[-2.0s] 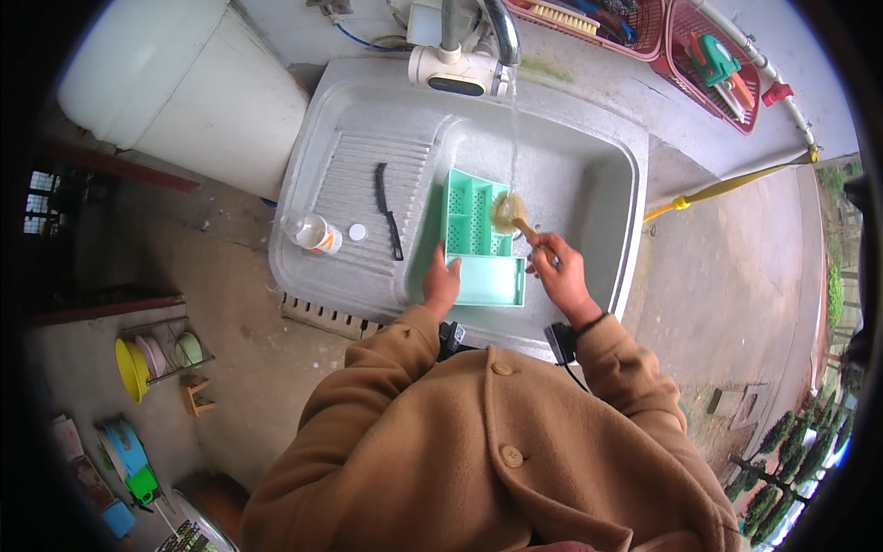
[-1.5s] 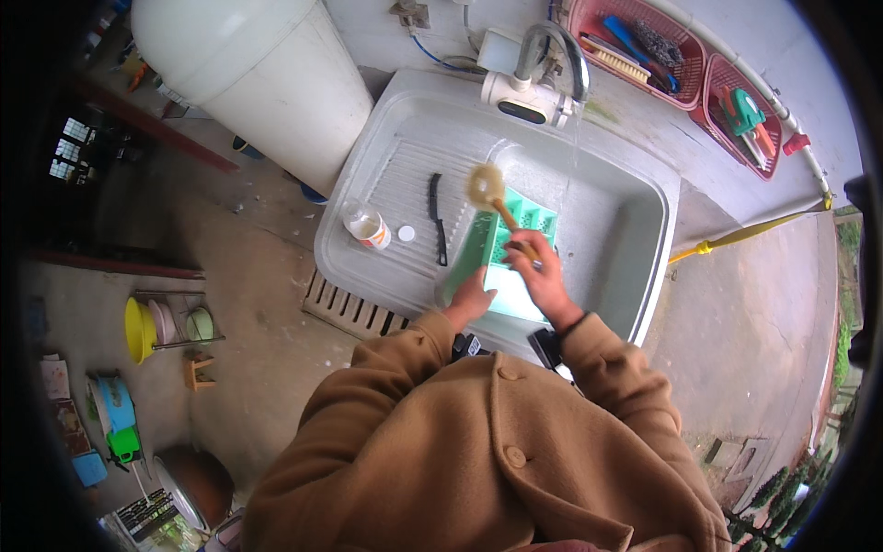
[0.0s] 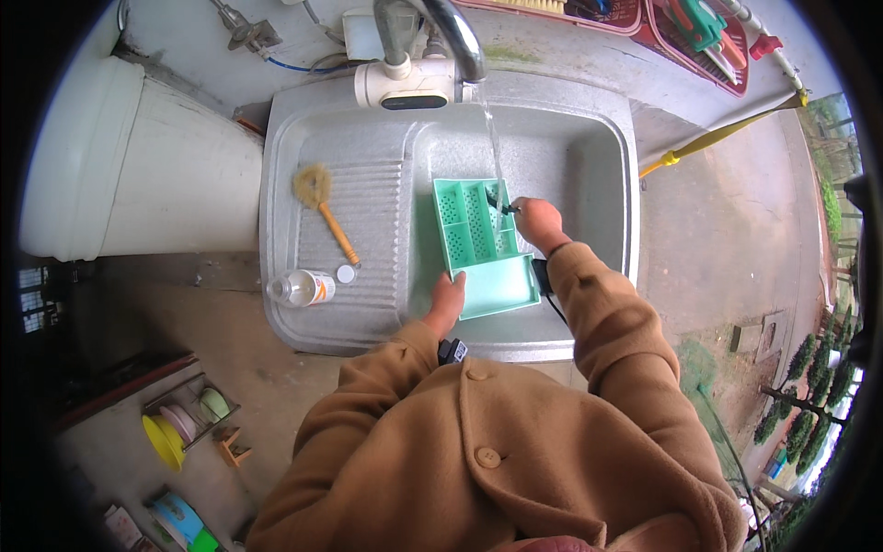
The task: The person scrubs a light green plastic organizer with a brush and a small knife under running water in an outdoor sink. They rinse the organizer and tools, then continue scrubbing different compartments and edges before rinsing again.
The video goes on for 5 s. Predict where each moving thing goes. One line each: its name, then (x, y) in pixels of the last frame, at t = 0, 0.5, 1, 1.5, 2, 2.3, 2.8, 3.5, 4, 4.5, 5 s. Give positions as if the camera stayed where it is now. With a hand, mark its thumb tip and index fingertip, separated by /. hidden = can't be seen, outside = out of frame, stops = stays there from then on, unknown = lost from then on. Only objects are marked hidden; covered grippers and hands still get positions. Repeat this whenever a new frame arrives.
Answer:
narrow black brush: (508, 208) (512, 213) (521, 206) (512, 209) (521, 205) (526, 204) (525, 194) (535, 230) (523, 233) (508, 240) (520, 251)
left hand: (462, 272)/(454, 276) (446, 271)/(436, 274) (440, 269)/(428, 272) (439, 268)/(428, 270) (441, 269)/(432, 270) (450, 268)/(438, 273) (449, 273)/(435, 282) (446, 277)/(434, 284) (449, 280)/(435, 287) (445, 283)/(433, 289) (445, 285)/(430, 290)
right hand: (521, 219)/(517, 213) (532, 214)/(529, 212) (531, 207)/(531, 207) (530, 210)/(526, 210) (535, 203)/(530, 202) (531, 195)/(530, 194) (539, 193)/(536, 193) (552, 234)/(545, 230) (539, 236)/(533, 230) (525, 242)/(516, 240) (538, 251)/(531, 250)

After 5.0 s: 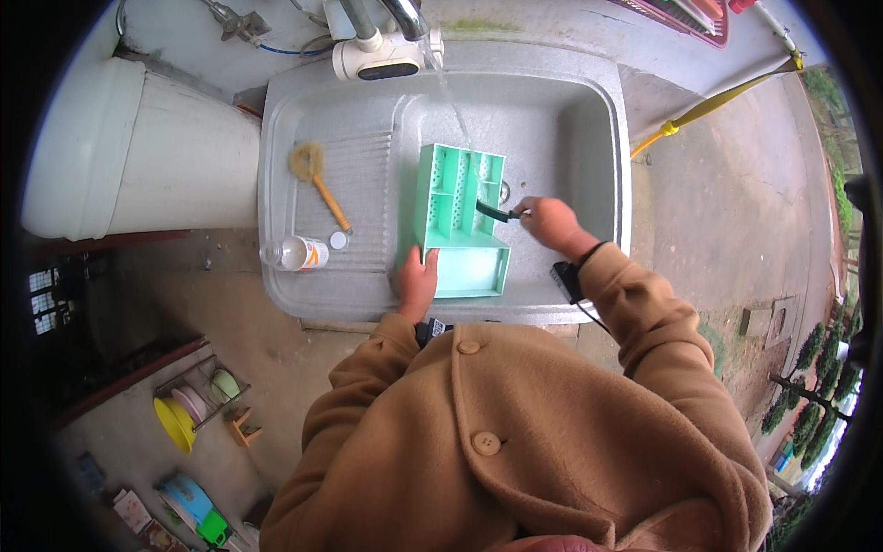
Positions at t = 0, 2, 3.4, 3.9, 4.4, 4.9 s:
light green plastic organizer: (461, 222) (468, 183) (483, 193) (483, 193) (488, 191) (489, 190)
narrow black brush: (508, 215) (490, 238) (528, 226) (503, 241) (502, 256) (496, 261)
left hand: (436, 251)/(422, 256) (438, 200)/(445, 209) (462, 203)/(496, 211) (458, 212)/(491, 227) (461, 211)/(486, 226) (458, 209)/(481, 223)
right hand: (526, 215)/(521, 214) (521, 253)/(515, 238) (526, 246)/(522, 235) (510, 256)/(507, 243) (523, 268)/(511, 254) (517, 281)/(507, 265)

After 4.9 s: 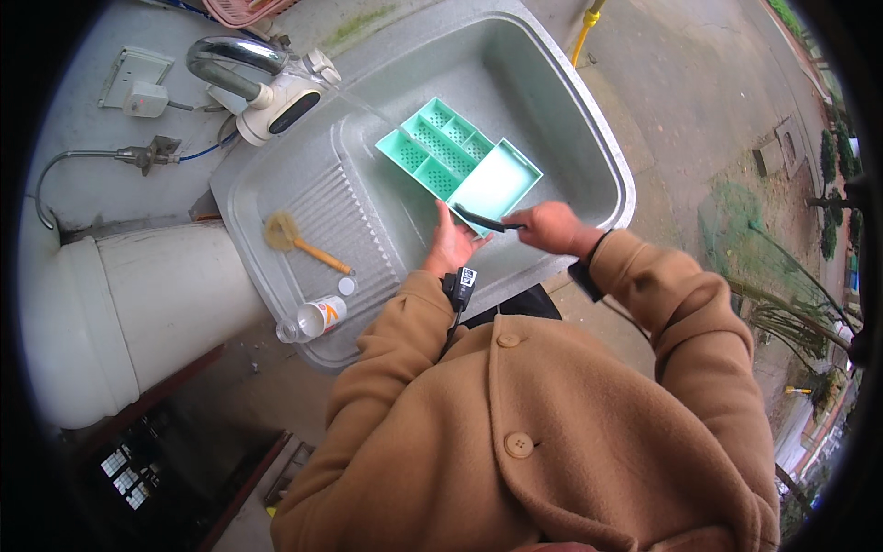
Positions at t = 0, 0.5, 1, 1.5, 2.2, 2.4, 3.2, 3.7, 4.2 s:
light green plastic organizer: (458, 164) (449, 160) (413, 169) (419, 170) (430, 161) (421, 163) (427, 165) (432, 164) (442, 164)
narrow black brush: (499, 226) (516, 229) (499, 234) (510, 190) (518, 201) (508, 183) (512, 189) stops
left hand: (439, 198)/(468, 199) (465, 212)/(453, 200) (463, 222)/(445, 205) (457, 210)/(443, 203) (433, 189)/(429, 193) (432, 188)/(427, 191) (435, 189)/(428, 196) (437, 190)/(431, 194) (447, 192)/(441, 196)
right hand: (529, 234)/(511, 225) (540, 225)/(528, 223) (518, 237)/(509, 236) (525, 202)/(524, 197) (533, 207)/(532, 203) (524, 197)/(523, 192) (531, 199)/(529, 194) (530, 197)/(526, 188) (522, 204)/(522, 194)

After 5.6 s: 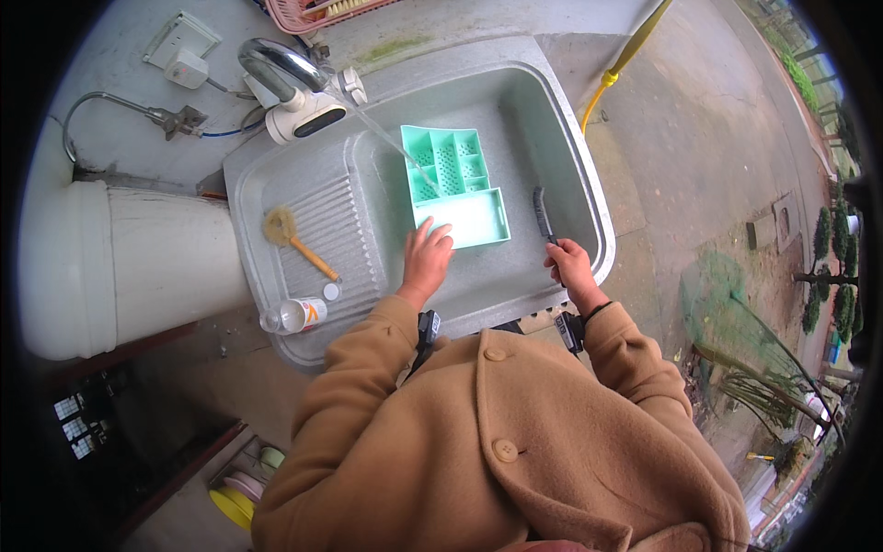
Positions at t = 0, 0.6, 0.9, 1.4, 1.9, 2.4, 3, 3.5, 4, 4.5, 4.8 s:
light green plastic organizer: (454, 189) (437, 226) (425, 235) (415, 218) (447, 220) (434, 215) (438, 213) (460, 222) (485, 210) (484, 220) (461, 224)
narrow black brush: (549, 236) (522, 238) (514, 240) (506, 242) (529, 220) (496, 191) (461, 197) (440, 224) (531, 208) (508, 213) (524, 184)
left hand: (451, 253)/(448, 247) (430, 293)/(431, 283) (415, 312)/(412, 316) (418, 297)/(416, 298) (407, 246)/(404, 248) (387, 248)/(392, 244) (413, 223)/(367, 200) (410, 219)/(386, 196) (433, 210)/(403, 201) (437, 245)/(434, 237) (424, 261)/(413, 248)
right hand: (549, 246)/(546, 250) (522, 243)/(520, 247) (512, 246)/(509, 249) (506, 248)/(503, 251) (523, 226)/(519, 227) (506, 208)/(502, 194) (477, 212)/(472, 198) (459, 239)/(453, 223) (535, 219)/(534, 212) (521, 242)/(513, 215) (532, 214)/(522, 186)

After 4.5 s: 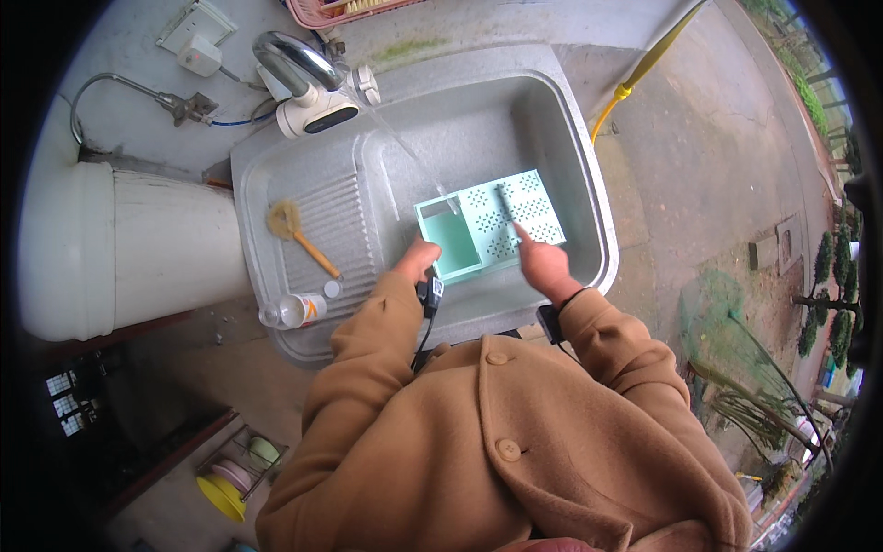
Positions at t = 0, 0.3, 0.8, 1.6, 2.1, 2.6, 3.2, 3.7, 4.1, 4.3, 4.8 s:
light green plastic organizer: (488, 226) (465, 228) (466, 229) (471, 229) (467, 233) (470, 233) (468, 236) (468, 236) (465, 233) (463, 229) (447, 200)
narrow black brush: (513, 221) (532, 193) (466, 218) (471, 223) (531, 203) (486, 228) (497, 213) (534, 227) (496, 251) (544, 223) (508, 189)
left hand: (441, 248)/(438, 240) (427, 263)/(416, 250) (434, 263)/(423, 253) (432, 260)/(422, 254) (430, 260)/(420, 253) (430, 257)/(418, 251) (428, 257)/(418, 252) (426, 255)/(415, 252) (424, 257)/(414, 250) (425, 255)/(409, 245) (422, 257)/(404, 242)
right hand: (525, 251)/(519, 223) (537, 224)/(529, 195) (488, 232)/(472, 214) (507, 226)/(487, 213) (533, 232)/(519, 210) (521, 238)/(502, 221) (524, 225)/(507, 204) (542, 255)/(526, 227) (532, 269)/(515, 246) (545, 252)/(535, 227) (521, 221)/(510, 195)

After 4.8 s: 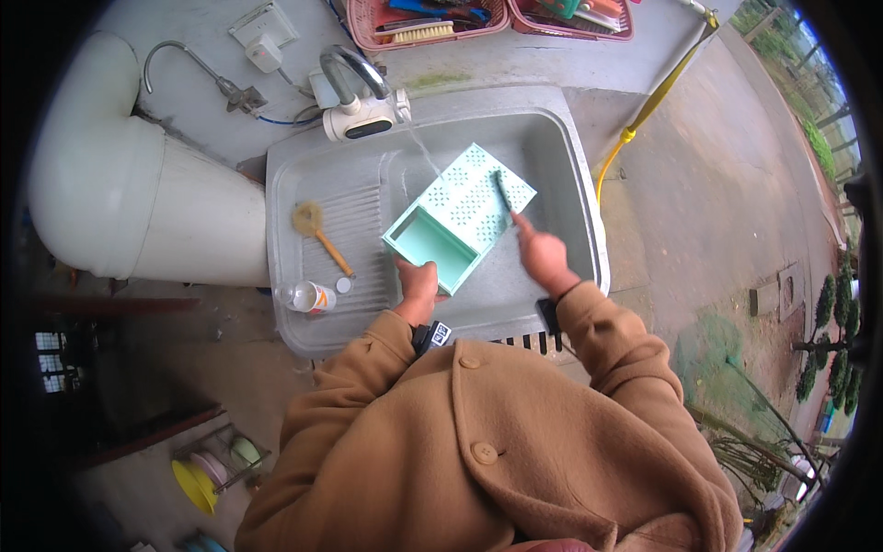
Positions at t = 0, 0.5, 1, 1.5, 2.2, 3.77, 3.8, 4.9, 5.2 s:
light green plastic organizer: (458, 218) (413, 219) (407, 229) (409, 234) (413, 234) (457, 230) (457, 230) (470, 231) (460, 236)
narrow black brush: (513, 211) (450, 247) (463, 219) (477, 208) (468, 222) (446, 221) (443, 220) (545, 198) (522, 185)
left hand: (430, 266)/(415, 253) (410, 275)/(371, 271) (402, 284)/(363, 283) (401, 285)/(361, 285) (398, 284)/(358, 278) (418, 264)/(385, 236) (417, 263)/(385, 235) (435, 260)/(413, 243) (424, 265)/(408, 250)
right hand: (523, 242)/(514, 217) (476, 269)/(464, 245) (479, 251)/(468, 225) (482, 234)/(477, 209) (478, 252)/(472, 228) (473, 256)/(458, 224) (474, 256)/(458, 225) (528, 202)/(534, 209) (522, 197)/(525, 196)

